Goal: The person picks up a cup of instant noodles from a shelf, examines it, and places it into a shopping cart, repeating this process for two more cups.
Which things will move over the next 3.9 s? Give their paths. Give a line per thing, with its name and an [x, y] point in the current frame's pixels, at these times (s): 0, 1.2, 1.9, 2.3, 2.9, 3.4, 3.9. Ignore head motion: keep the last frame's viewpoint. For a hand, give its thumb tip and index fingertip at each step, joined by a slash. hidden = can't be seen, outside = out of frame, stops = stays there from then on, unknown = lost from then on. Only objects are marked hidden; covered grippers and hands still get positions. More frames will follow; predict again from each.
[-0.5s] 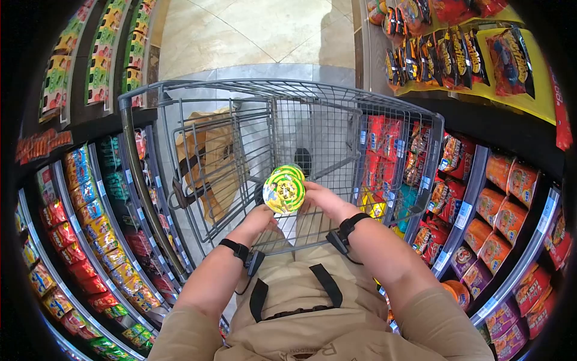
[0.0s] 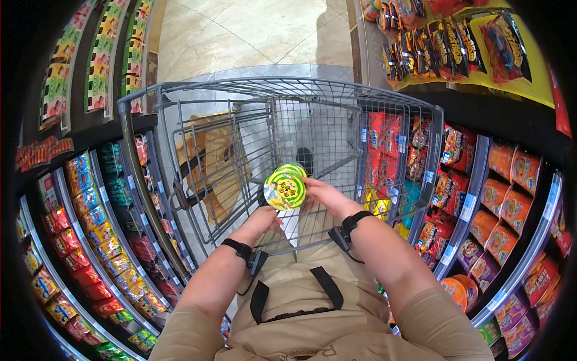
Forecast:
green and yellow noodle cup: [285, 188] [277, 198] [277, 198] [277, 198] hidden hidden hidden
left hand: [275, 213]/[281, 214] [215, 240]/[219, 231] [208, 236]/[213, 230] [280, 262]/[278, 246] outside outside outside
right hand: [306, 193]/[298, 181] [347, 250]/[352, 229] [377, 316]/[382, 304] [389, 350]/[394, 341] outside stops

